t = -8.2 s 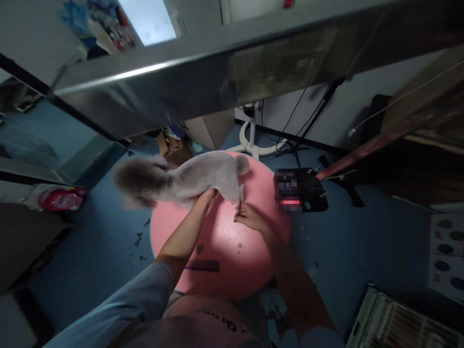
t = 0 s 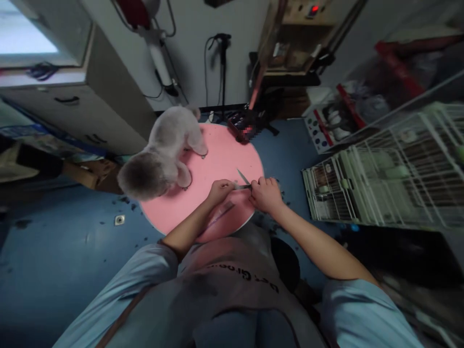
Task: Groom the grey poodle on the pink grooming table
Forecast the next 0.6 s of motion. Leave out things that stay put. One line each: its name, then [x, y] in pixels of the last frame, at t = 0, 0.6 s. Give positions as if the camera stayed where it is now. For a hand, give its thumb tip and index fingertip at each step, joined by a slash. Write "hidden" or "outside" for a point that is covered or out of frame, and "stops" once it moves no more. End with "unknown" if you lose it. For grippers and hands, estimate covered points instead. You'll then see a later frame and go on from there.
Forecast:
metal grooming scissors: [245, 186] [284, 264]
left hand: [239, 188]/[237, 194] [281, 261]/[266, 261]
right hand: [252, 196]/[254, 187] [286, 282]/[292, 269]

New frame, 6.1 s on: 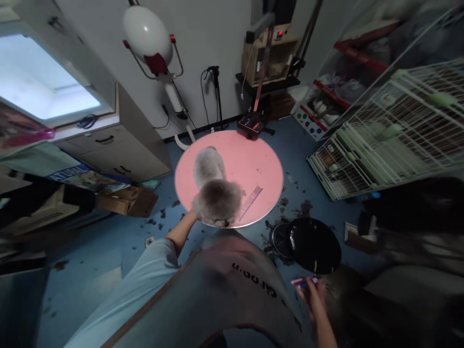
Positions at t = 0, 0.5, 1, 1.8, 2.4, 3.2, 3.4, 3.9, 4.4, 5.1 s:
grey poodle: hidden hidden [218, 190] [217, 165] stops
metal grooming scissors: hidden hidden [237, 228] [242, 219] [229, 208] [231, 208] [232, 208] [234, 209] [232, 213] [231, 213]
pink-handled nail clippers: [304, 282] [270, 245] [239, 233] [252, 217] [243, 228] [240, 212] [241, 211] [247, 212] [247, 215] [251, 214]
right hand: [307, 275]/[311, 275] [268, 234]/[268, 233] [230, 233]/[234, 229] [244, 223]/[252, 218] [238, 232]/[239, 228] [236, 210]/[240, 198] [237, 210]/[242, 197] [244, 210]/[250, 197] [246, 210]/[250, 197] [250, 211]/[257, 194]

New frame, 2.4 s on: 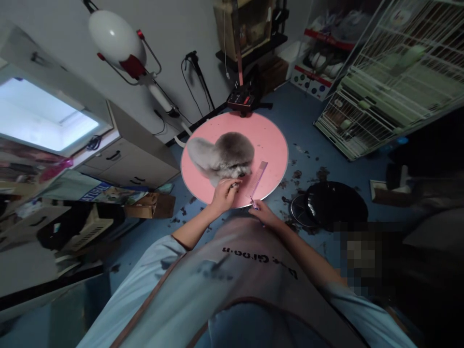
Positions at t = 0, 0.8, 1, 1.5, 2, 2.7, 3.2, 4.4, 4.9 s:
metal grooming scissors: [234, 186] [234, 182] [232, 180] [231, 176] [228, 180] [226, 179] [227, 173] [227, 177] [230, 178]
pink-handled nail clippers: [254, 204] [245, 187] [245, 184] [247, 180] [246, 182] [249, 179] [250, 174] stops
left hand: [236, 185]/[240, 183] [234, 181]/[238, 176] [234, 181]/[238, 172] [234, 176]/[238, 166] [231, 178]/[235, 168] [233, 178]/[237, 168] [233, 171]/[237, 161] [238, 176]/[245, 167] [239, 178]/[246, 174]
right hand: [250, 208]/[251, 205] [241, 186]/[243, 174] [241, 184]/[243, 170] [244, 180]/[246, 164] [245, 179]/[245, 163] [250, 178]/[249, 156] [252, 172]/[252, 149] [252, 172]/[246, 149] [254, 174]/[247, 154]

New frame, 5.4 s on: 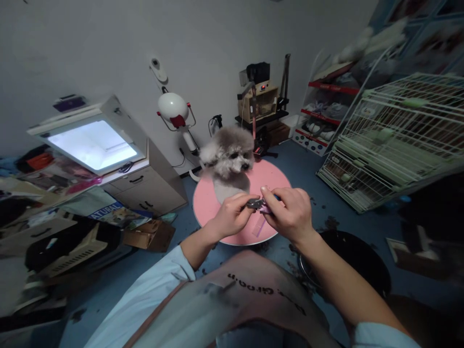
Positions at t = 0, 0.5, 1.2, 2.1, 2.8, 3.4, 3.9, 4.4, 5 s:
metal grooming scissors: [249, 206] [249, 199] [247, 202] [245, 199] [243, 196] [244, 195] [245, 194] [246, 192] [242, 188]
pink-handled nail clippers: [263, 206] [267, 200] [259, 200] [260, 202] [258, 200] [262, 194] [262, 192] [266, 187] [259, 192]
left hand: [255, 204]/[261, 200] [253, 200]/[257, 202] [252, 199]/[258, 199] [247, 200]/[252, 198] [246, 197]/[250, 196] [247, 196]/[252, 195] [247, 193]/[253, 194] [246, 191]/[251, 192] [244, 187]/[249, 188]
right hand: [265, 201]/[259, 187] [267, 198]/[262, 183] [261, 199]/[255, 183] [262, 202]/[254, 185] [259, 201]/[251, 185] [266, 188]/[253, 179] [267, 186]/[255, 177] [266, 187]/[260, 172] [260, 189]/[253, 175]

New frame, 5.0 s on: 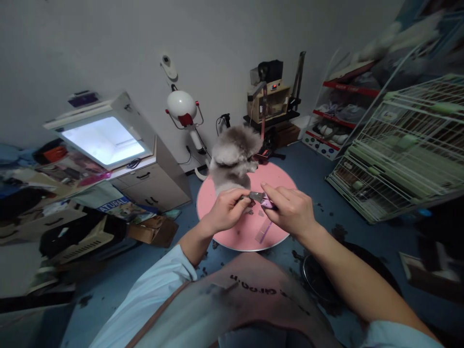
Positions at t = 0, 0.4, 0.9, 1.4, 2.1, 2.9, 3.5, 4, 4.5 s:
metal grooming scissors: [248, 198] [239, 193] [237, 195] hidden hidden [264, 196] [266, 192] [264, 195] [261, 196]
pink-handled nail clippers: [265, 202] [260, 203] [257, 203] [262, 212] [247, 218] [288, 198] [275, 179] [273, 182] [276, 180]
left hand: [250, 197]/[255, 198] [241, 189]/[246, 185] [242, 191]/[247, 187] [248, 204]/[254, 184] [242, 202]/[238, 179] [264, 200]/[265, 192] [265, 187]/[265, 185] [266, 188]/[267, 189] [262, 191]/[264, 190]
right hand: [267, 199]/[260, 184] [264, 201]/[258, 183] [259, 199]/[253, 182] [246, 212]/[252, 204] [244, 210]/[235, 207] [269, 197]/[274, 194] [280, 172]/[268, 169] [274, 172]/[259, 172] [277, 178]/[267, 173]

